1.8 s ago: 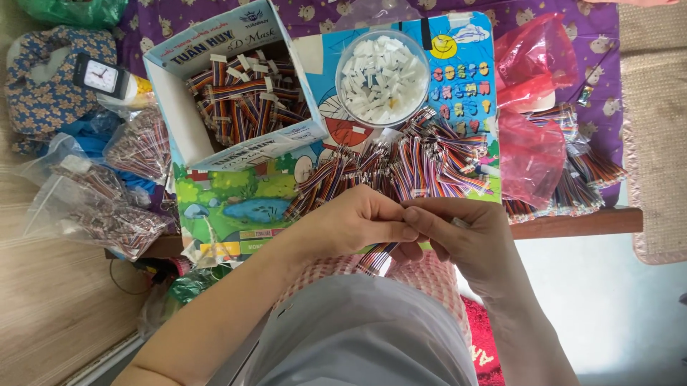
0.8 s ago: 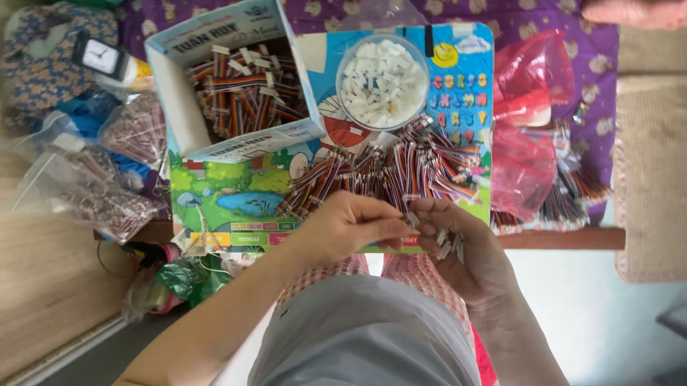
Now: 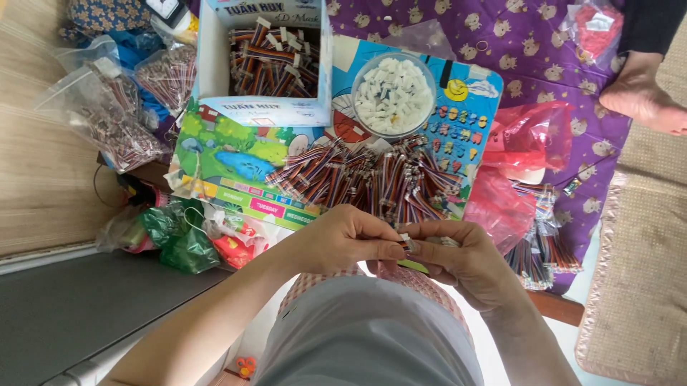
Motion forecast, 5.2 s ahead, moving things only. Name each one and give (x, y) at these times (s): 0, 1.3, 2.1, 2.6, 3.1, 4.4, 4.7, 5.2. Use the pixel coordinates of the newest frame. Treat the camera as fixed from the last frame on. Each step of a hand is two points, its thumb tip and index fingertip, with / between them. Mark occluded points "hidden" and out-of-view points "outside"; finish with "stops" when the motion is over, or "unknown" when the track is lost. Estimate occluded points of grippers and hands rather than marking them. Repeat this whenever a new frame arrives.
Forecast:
multicolored ribbon cable: (395, 243) (394, 244) (369, 213) (366, 217) (369, 217) (247, 82) stops
multicolored ribbon cable: hidden hidden hidden hidden hidden hidden (417, 207) (402, 178)
handful of white plastic connectors: (447, 242) (447, 234) (426, 222) (431, 219) (431, 221) hidden hidden hidden
small white plastic connector: (407, 241) (409, 238) (388, 216) (392, 215) (393, 216) (273, 82) stops
left hand: (400, 253)/(404, 258) (398, 255)/(398, 258) (382, 228)/(387, 233) (375, 203)/(379, 222) (379, 216)/(381, 227) (342, 147)/(342, 123) (397, 210)/(401, 205) (412, 199)/(419, 205)
right hand: (411, 249)/(405, 234) (416, 244)/(410, 231) (387, 225)/(390, 213) (394, 224)/(396, 212) (393, 223)/(394, 210) (440, 217)/(450, 205) (436, 212)/(436, 216) (405, 212)/(398, 216)

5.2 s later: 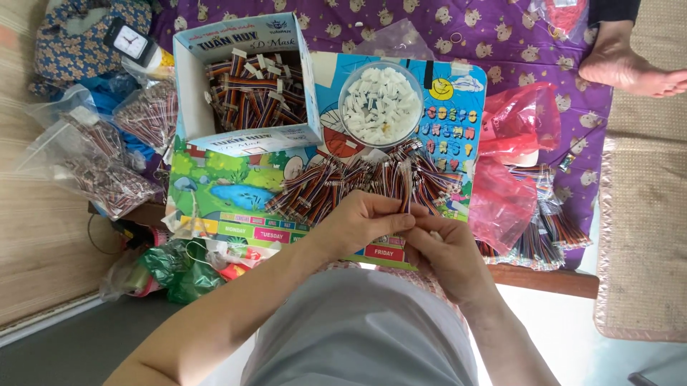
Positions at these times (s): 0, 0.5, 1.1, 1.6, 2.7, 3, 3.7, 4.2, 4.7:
multicolored ribbon cable: (407, 193) (400, 232) (386, 212) (392, 227) (370, 246) (361, 245) (373, 244) (374, 234) (372, 235)
handful of white plastic connectors: hidden (455, 247) (436, 228) (429, 246) (439, 266) (435, 251) (435, 252) (426, 242) (434, 239)
small white plastic connector: hidden hidden hidden (409, 227) (399, 243) (399, 244) (398, 243) (395, 232) (399, 231)
left hand: (417, 218)/(423, 223) (420, 219)/(429, 225) (405, 205)/(409, 214) (402, 242)/(408, 245) (390, 254)/(388, 262) (386, 254)/(385, 262) (388, 253)/(394, 255) (385, 239)/(390, 246) (385, 219)/(387, 234)
right hand: (406, 226)/(398, 229) (430, 200)/(413, 211) (440, 202)/(416, 188) (413, 226)/(402, 203) (409, 251)/(404, 234) (408, 252)/(404, 235) (406, 249)/(401, 235) (392, 241)/(396, 227) (397, 243)/(399, 230)

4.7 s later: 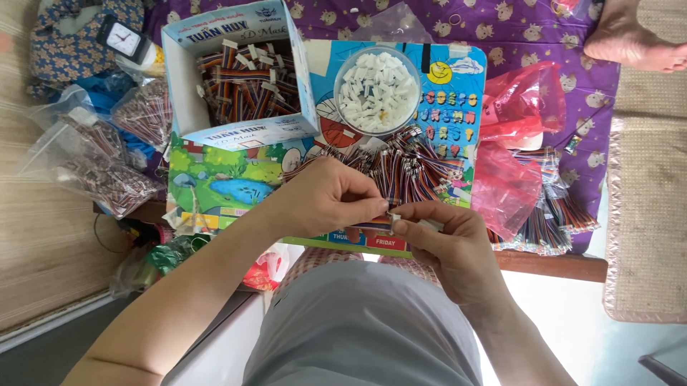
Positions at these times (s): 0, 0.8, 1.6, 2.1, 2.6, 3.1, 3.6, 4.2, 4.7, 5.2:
multicolored ribbon cable: (367, 223) (364, 209) (363, 207) (367, 197) (375, 216) (378, 220) (373, 224) (310, 154) hidden hidden
multicolored ribbon cable: hidden hidden hidden hidden hidden hidden hidden hidden (446, 167) (458, 158)
small white plastic connector: (395, 219) (398, 212) (396, 210) (396, 204) (394, 210) (393, 213) (392, 217) (332, 150) hidden hidden
left hand: (379, 206)/(381, 222) (388, 219)/(387, 218) (381, 215)/(383, 221) (385, 203)/(387, 200) (388, 198)/(384, 197) (387, 206)/(375, 211) (385, 208)/(383, 216) (317, 152)/(322, 156) (277, 113)/(278, 105) (273, 170)/(276, 164)
right hand: (393, 230)/(395, 217) (399, 224)/(400, 211) (397, 220)/(400, 208) (396, 215)/(396, 204) (394, 223)/(393, 210) (394, 224)/(393, 211) (394, 226)/(396, 215) (432, 185)/(427, 185) (457, 173)/(459, 174) (466, 172)/(470, 176)

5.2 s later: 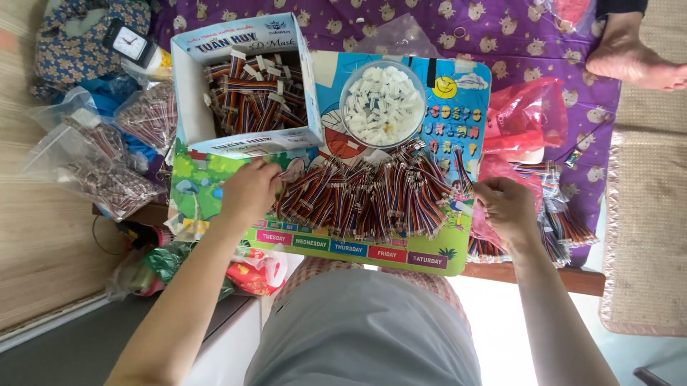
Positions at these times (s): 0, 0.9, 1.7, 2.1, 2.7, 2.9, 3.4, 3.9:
multicolored ribbon cable: (464, 174) (397, 187) (395, 233) (390, 253) (387, 255) (387, 253) (386, 254) (379, 268)
handful of white plastic connectors: hidden hidden (462, 249) (455, 250) (444, 251) (445, 253) (441, 254) hidden
left hand: (279, 180)/(281, 174) (415, 215)/(412, 220) (416, 221)/(431, 222) (413, 245)/(416, 258) (419, 250)/(416, 266) (417, 253)/(416, 269) (417, 254)/(405, 273) (412, 252)/(412, 263)
right hand: (471, 188)/(474, 192) (409, 228)/(395, 224) (435, 215)/(420, 212) (411, 213)/(409, 213) (421, 204)/(419, 232) (424, 204)/(425, 237) (417, 204)/(421, 240) (406, 214)/(398, 230)

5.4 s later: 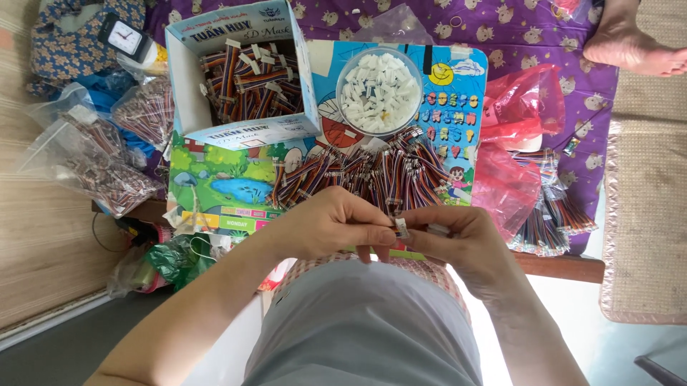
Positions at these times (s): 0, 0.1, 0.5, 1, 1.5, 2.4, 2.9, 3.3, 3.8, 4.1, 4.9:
multicolored ribbon cable: (378, 229) (371, 236) (368, 237) (368, 237) (369, 236) (374, 228) (373, 220) (372, 222) (370, 217) (383, 211) (275, 73)
small white plastic connector: (401, 227) (400, 227) (407, 229) (407, 228) (404, 229) (396, 226) (393, 217) (390, 223) (389, 219) (399, 212) (295, 61)
left hand: (391, 238)/(397, 246) (389, 241)/(392, 250) (389, 242)/(391, 252) (389, 240)/(389, 251) (389, 239)/(388, 252) (385, 230)/(390, 234) (376, 223)/(376, 243) (377, 222)/(368, 241) (378, 218)/(367, 234) (383, 214)/(373, 212) (290, 94)/(284, 67)
right hand: (400, 241)/(396, 220) (404, 241)/(399, 223) (411, 242)/(404, 221) (412, 237)/(403, 217) (410, 241)/(403, 220) (397, 233)/(398, 220) (395, 228)/(397, 216) (388, 233)/(391, 221) (390, 228)/(391, 219) (398, 220)/(398, 212) (451, 183)/(459, 173)

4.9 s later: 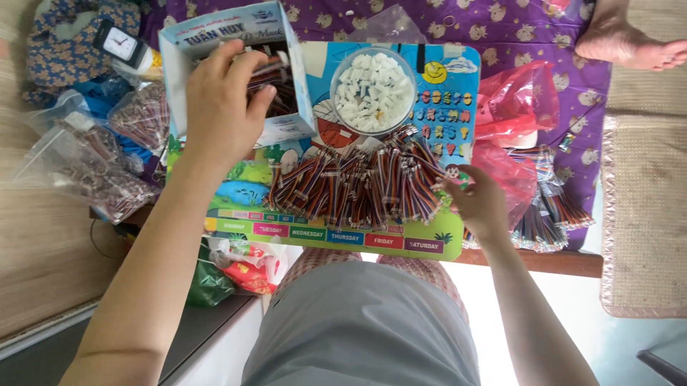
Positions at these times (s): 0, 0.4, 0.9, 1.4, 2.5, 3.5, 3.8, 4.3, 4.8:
multicolored ribbon cable: hidden (438, 161) (413, 170) (388, 183) (378, 201) (371, 217) (370, 224) (358, 235) (359, 234)
handful of white plastic connectors: hidden hidden (436, 233) hidden (427, 216) (425, 222) (425, 223) hidden hidden
small white plastic connector: hidden hidden hidden hidden (412, 199) (395, 219) (391, 218) (396, 227) (394, 228)
left hand: (279, 92)/(272, 65) (361, 172)/(367, 170) (407, 186)/(408, 191) (400, 169)/(413, 177) (394, 194)/(400, 201) (387, 228)/(392, 234) (388, 235)/(394, 240) (382, 235)/(384, 243) (381, 236)/(383, 242)
right hand: (444, 177)/(452, 167) (446, 173)/(441, 179) (422, 205)/(405, 206) (391, 222)/(386, 235) (427, 194)/(406, 178) (395, 222)/(388, 209) (398, 225)/(391, 211) (405, 236)/(397, 219) (403, 236)/(396, 221)

